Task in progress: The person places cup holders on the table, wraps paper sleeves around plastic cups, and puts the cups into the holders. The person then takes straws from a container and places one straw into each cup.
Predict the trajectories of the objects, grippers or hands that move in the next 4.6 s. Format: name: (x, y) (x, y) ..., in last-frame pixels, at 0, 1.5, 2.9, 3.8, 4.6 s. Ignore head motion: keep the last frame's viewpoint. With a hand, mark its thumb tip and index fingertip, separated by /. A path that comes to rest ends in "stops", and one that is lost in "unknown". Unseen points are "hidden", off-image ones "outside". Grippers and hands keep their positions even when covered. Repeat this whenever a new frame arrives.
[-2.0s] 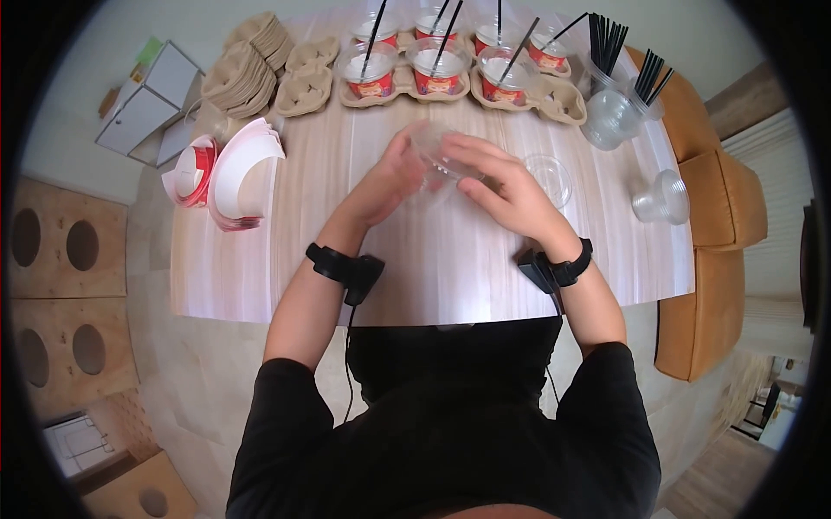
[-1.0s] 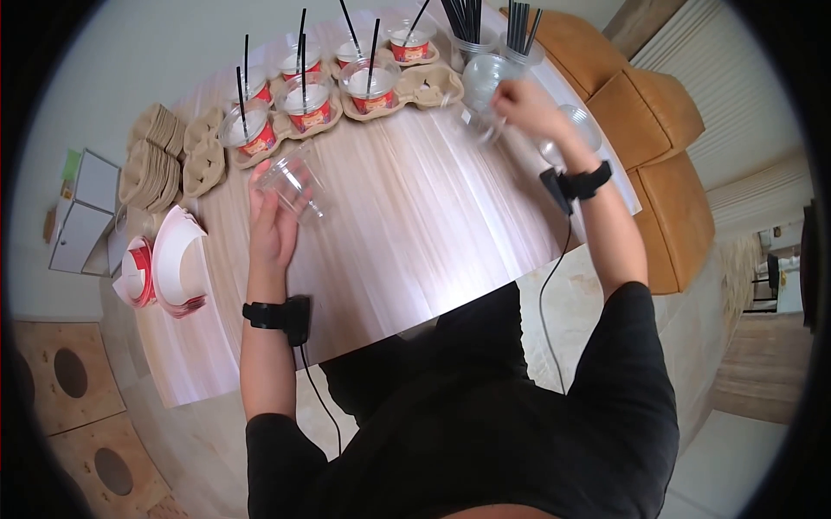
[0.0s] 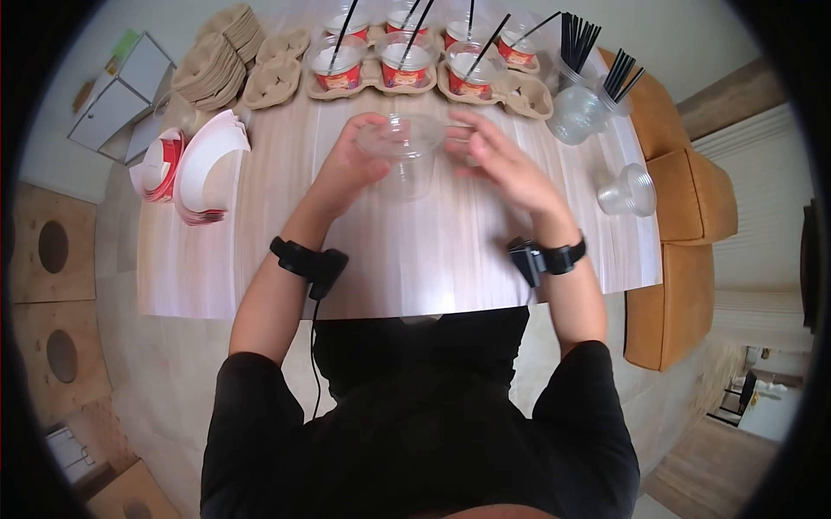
clear plastic cup: (404, 162) (418, 202) (399, 171) (403, 139) (414, 142)
clear plastic lid: (403, 136) (408, 180) (398, 162) (399, 114) (414, 115)
red and white paper sleeve: (204, 158) (204, 158) (338, 186) (397, 153) (414, 149)
left hand: (389, 165)/(383, 119) (416, 169)/(433, 139) (351, 158)/(331, 171) (393, 151)/(361, 108) (391, 147)/(379, 125)
right hand: (470, 136)/(454, 118) (427, 187)/(402, 179) (424, 195)/(415, 134) (419, 176)/(429, 119) (423, 156)/(428, 130)

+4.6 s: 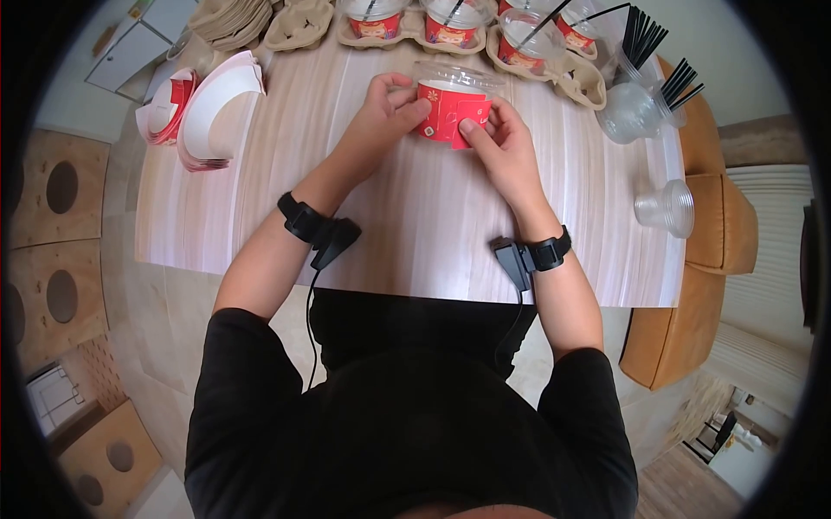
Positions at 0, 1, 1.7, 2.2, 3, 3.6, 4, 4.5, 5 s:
left hand: (425, 108)/(414, 82) (440, 126)/(425, 119) (441, 133)/(428, 125) (445, 131)/(429, 124) (447, 133)/(427, 125) (445, 130)/(426, 122) (433, 115)/(418, 110) (420, 112)/(410, 113) (427, 116)/(411, 113)
right hand: (461, 124)/(470, 96) (469, 119)/(480, 95) (479, 114)/(487, 94) (478, 114)/(491, 94) (477, 113)/(491, 92) (462, 120)/(488, 90) (461, 119)/(488, 93) (457, 130)/(476, 95) (451, 131)/(474, 100)

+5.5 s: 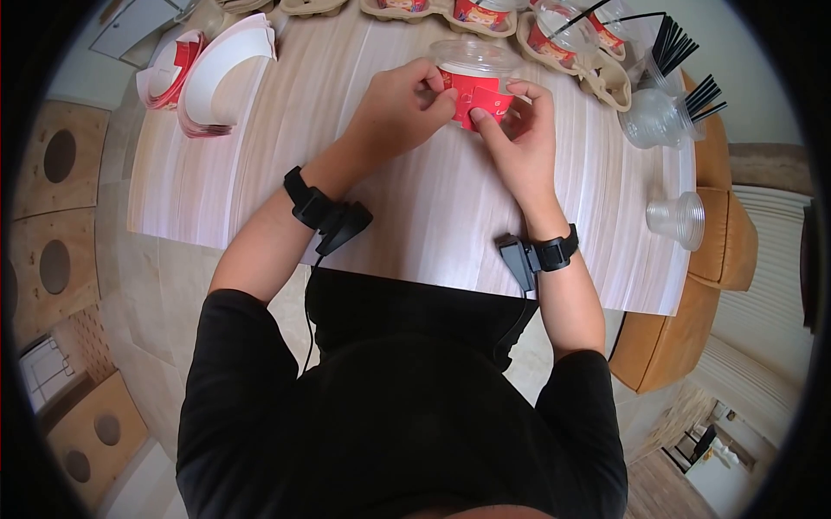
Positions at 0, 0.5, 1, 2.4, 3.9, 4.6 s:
clear plastic cup: (473, 84) (476, 85) (482, 85) (469, 111) (628, 75) (617, 75)
clear plastic lid: (476, 57) (479, 58) (486, 58) (492, 87) (636, 64) (626, 65)
red and white paper sleeve: (474, 99) (477, 100) (482, 99) (460, 116) (617, 83) (606, 83)
left hand: (449, 93)/(438, 93) (448, 96)/(442, 88) (459, 102)/(444, 94) (435, 79)/(459, 79) (441, 87)/(455, 104) (443, 89)/(455, 105)
right hand: (475, 114)/(507, 88) (478, 112)/(512, 88) (483, 108)/(516, 86) (503, 120)/(501, 77) (625, 91)/(641, 57) (619, 91)/(637, 61)

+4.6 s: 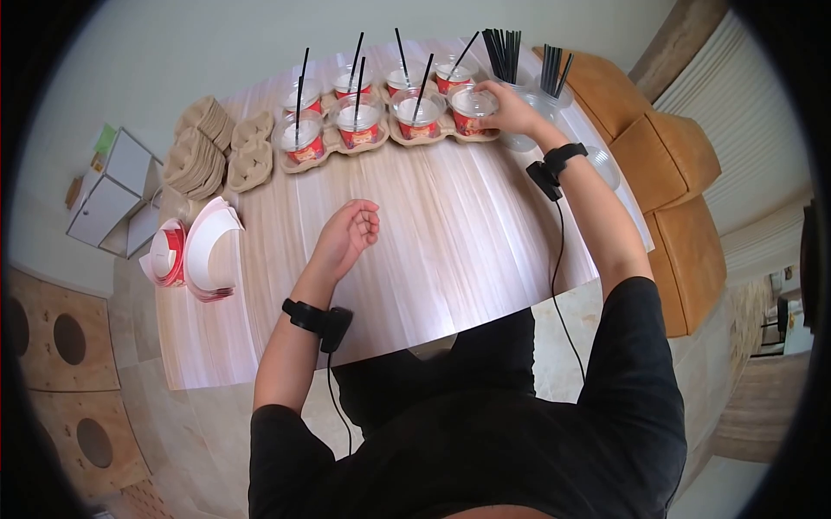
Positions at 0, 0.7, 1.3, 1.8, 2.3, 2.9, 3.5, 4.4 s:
black straw: hidden hidden hidden (523, 41) (485, 80) (474, 83) stops
brown pulp two-cup holder: (251, 152) (251, 152) (251, 152) (251, 152) (251, 152) (251, 152) (252, 148) (334, 224)
left hand: (359, 203)/(371, 210) (336, 196)/(350, 200) (342, 198)/(354, 202) (342, 198)/(354, 202) (343, 199)/(355, 203) (336, 198)/(345, 201) (270, 177)/(265, 183) (304, 297)/(307, 295)
right hand: (479, 123)/(477, 90) (505, 61)/(509, 49) (498, 72)/(505, 63) (525, 30)/(531, 19) (482, 69)/(488, 75) (492, 87)/(492, 86) (430, 190)/(414, 194) (437, 193)/(400, 190)

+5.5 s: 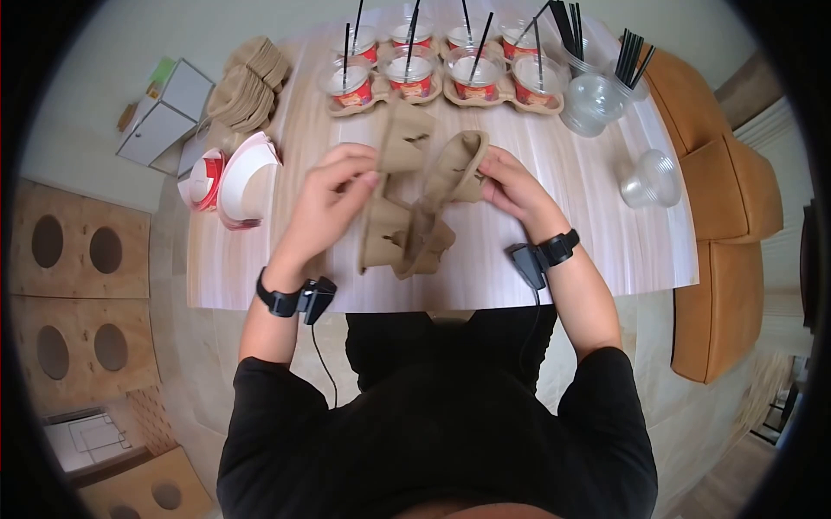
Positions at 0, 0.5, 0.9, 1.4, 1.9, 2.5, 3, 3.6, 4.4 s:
brown pulp two-cup holder: (391, 186) (361, 185) (371, 157) (376, 136) stops
brown pulp two-cup holder: (441, 204) (480, 135) (496, 140) (501, 133) stops
clear plastic cup: (653, 179) (653, 179) (653, 179) (653, 179) (653, 179) (653, 179) (661, 175) (427, 215) (417, 200)
left hand: (372, 178)/(379, 174) (341, 210)/(347, 199) (369, 177)/(378, 170) (368, 154)/(382, 145) (378, 155)/(391, 145) (411, 180)/(415, 191) (412, 181)/(419, 188) (412, 195)/(448, 185) (392, 175)/(436, 165)
right hand: (476, 156)/(456, 152) (542, 149)/(537, 104) (525, 137)/(522, 113) (517, 153)/(506, 138) (526, 149)/(512, 134) (647, 155)/(644, 144) (660, 191)/(664, 195) (417, 251)/(426, 239) (601, 121)/(603, 118)

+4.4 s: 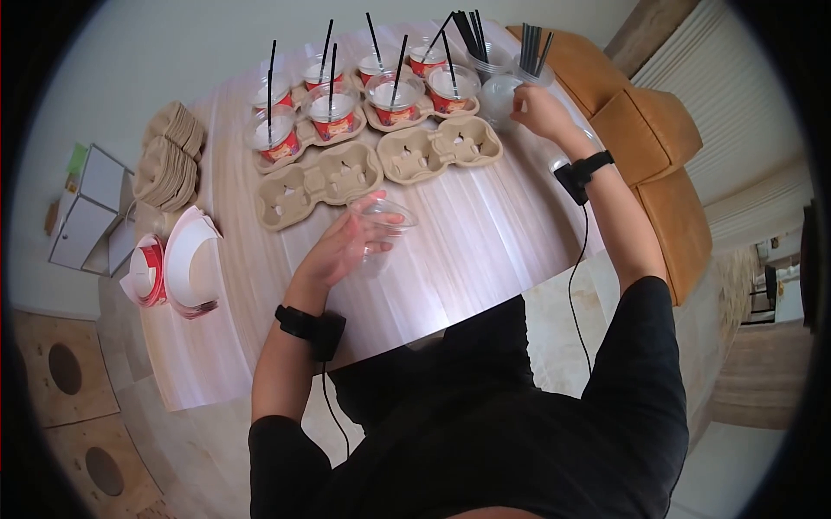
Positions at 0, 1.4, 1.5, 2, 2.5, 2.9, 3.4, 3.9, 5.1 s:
clear plastic lid: (505, 96) (389, 208) (389, 204) (380, 214) (363, 214) (378, 229) (375, 216) (375, 230) (386, 236)
clear plastic cup: (382, 234) (380, 212) (381, 209) (382, 221) (378, 230) (392, 248) (377, 236) (380, 247) (392, 248)
red and white paper sleeve: hidden hidden hidden (186, 258) (186, 258) (186, 258) (180, 261) (181, 256) (365, 258)
left hand: (354, 216)/(385, 196) (365, 219)/(359, 183) (349, 203)/(370, 181) (342, 208)/(362, 201) (341, 220)/(351, 180) (375, 240)/(387, 194) (177, 264)/(162, 273) (171, 288)/(166, 292) (291, 148)/(290, 136)
right hand: (520, 114)/(522, 111) (407, 196)/(411, 191) (408, 191)/(415, 186) (406, 256)/(378, 176) (395, 257)/(371, 217) (400, 229)/(371, 239) (413, 245)/(362, 209) (415, 262)/(362, 221) (429, 267)/(382, 245)

